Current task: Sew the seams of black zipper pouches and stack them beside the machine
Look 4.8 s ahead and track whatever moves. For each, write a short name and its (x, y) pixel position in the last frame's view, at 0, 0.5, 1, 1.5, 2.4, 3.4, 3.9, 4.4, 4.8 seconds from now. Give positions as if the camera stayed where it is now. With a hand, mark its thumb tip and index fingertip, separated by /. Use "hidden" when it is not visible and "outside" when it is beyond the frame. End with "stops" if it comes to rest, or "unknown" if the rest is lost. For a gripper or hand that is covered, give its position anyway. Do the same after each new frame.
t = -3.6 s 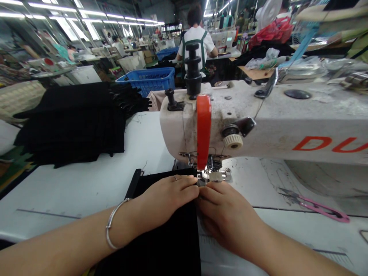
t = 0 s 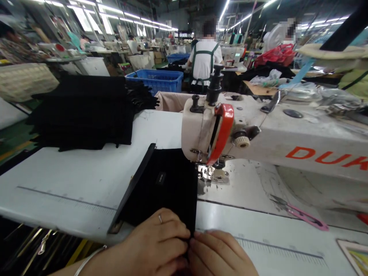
black zipper pouch: (161, 192) (167, 169) (169, 153) (166, 149) (168, 142) (165, 143) (151, 203) (149, 203) (150, 209)
left hand: (187, 258)/(191, 254) (187, 212)/(194, 214) (191, 187)/(195, 186) (190, 176)/(196, 177) (189, 166)/(195, 168) (187, 167)/(194, 169) (179, 194)/(183, 192) (172, 195)/(192, 195) (181, 201)/(194, 199)

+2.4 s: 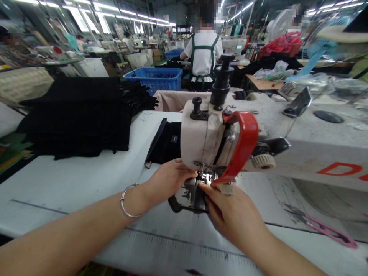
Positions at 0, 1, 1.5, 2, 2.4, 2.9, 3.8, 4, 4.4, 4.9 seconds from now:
black zipper pouch: (168, 147) (165, 148) (151, 217) (149, 217) (150, 224) (150, 221) (152, 218) (156, 213) (154, 217) (157, 217)
left hand: (191, 173)/(199, 174) (190, 173)/(198, 175) (181, 206)/(186, 203) (174, 205)/(196, 205) (184, 213)/(198, 210) (181, 214)/(200, 215) (185, 219)/(198, 217) (186, 210)/(201, 205) (192, 272)/(200, 238) (190, 266)/(201, 244)
right hand: (211, 198)/(201, 186) (210, 195)/(201, 186) (208, 202)/(198, 195) (209, 217)/(199, 217) (210, 219)/(198, 219) (215, 212)/(201, 207) (212, 222)/(199, 220) (215, 221)/(198, 215) (217, 266)/(208, 271) (217, 262)/(212, 264)

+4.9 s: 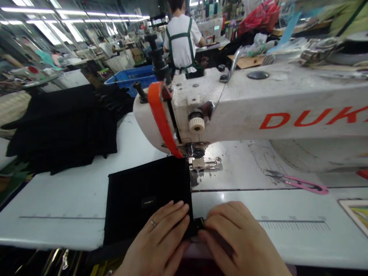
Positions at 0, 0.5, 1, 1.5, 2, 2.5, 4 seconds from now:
black zipper pouch: (148, 203) (146, 187) (148, 161) (148, 152) (148, 148) stops
left hand: (183, 237)/(192, 218) (185, 218)/(191, 205) (184, 188)/(188, 179) (183, 173)/(187, 169) (181, 172)/(185, 172) (182, 171)/(186, 172) (185, 165)/(188, 166)
right hand: (207, 229)/(202, 231) (199, 216)/(187, 209) (197, 191)/(186, 180) (198, 179)/(192, 171) (201, 173)/(208, 178) (198, 173)/(192, 170) (199, 170)/(193, 169)

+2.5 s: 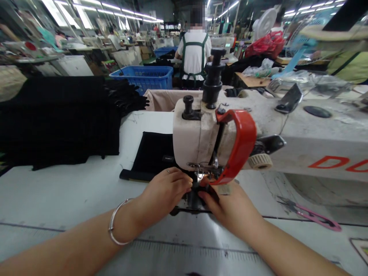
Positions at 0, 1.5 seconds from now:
left hand: (191, 187)/(194, 188) (193, 179)/(195, 180)

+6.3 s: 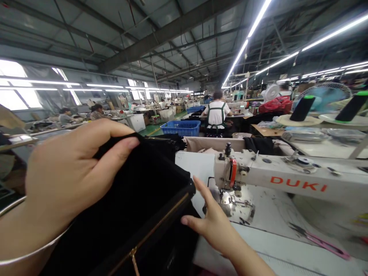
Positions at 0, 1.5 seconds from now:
black zipper pouch: (129, 219) (202, 263)
left hand: (137, 137)/(136, 136) (203, 235)/(202, 232)
right hand: (184, 219)/(191, 185) (221, 244)/(222, 252)

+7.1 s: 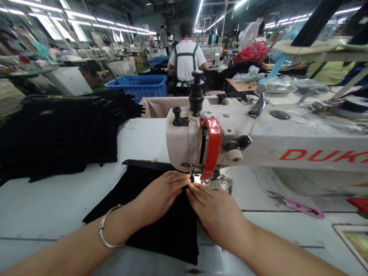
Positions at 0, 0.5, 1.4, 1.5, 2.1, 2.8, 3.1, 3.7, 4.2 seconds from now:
black zipper pouch: (154, 211) (153, 210) (149, 206) (148, 207) (150, 205) (152, 207) (151, 207) (149, 205) (152, 193)
left hand: (181, 189)/(191, 182) (182, 189)/(192, 183) (164, 237)/(189, 218) (166, 233)/(187, 215) (158, 223)/(176, 211) (160, 231)/(183, 222) (171, 237)/(194, 225) (174, 238)/(197, 223) (181, 238)/(198, 232)
right hand: (195, 204)/(187, 191) (195, 203)/(186, 192) (215, 190)/(210, 185) (207, 187)/(207, 184) (193, 253)/(190, 242) (201, 259)/(195, 260) (202, 255)/(198, 261) (205, 249)/(198, 260) (204, 250)/(194, 244)

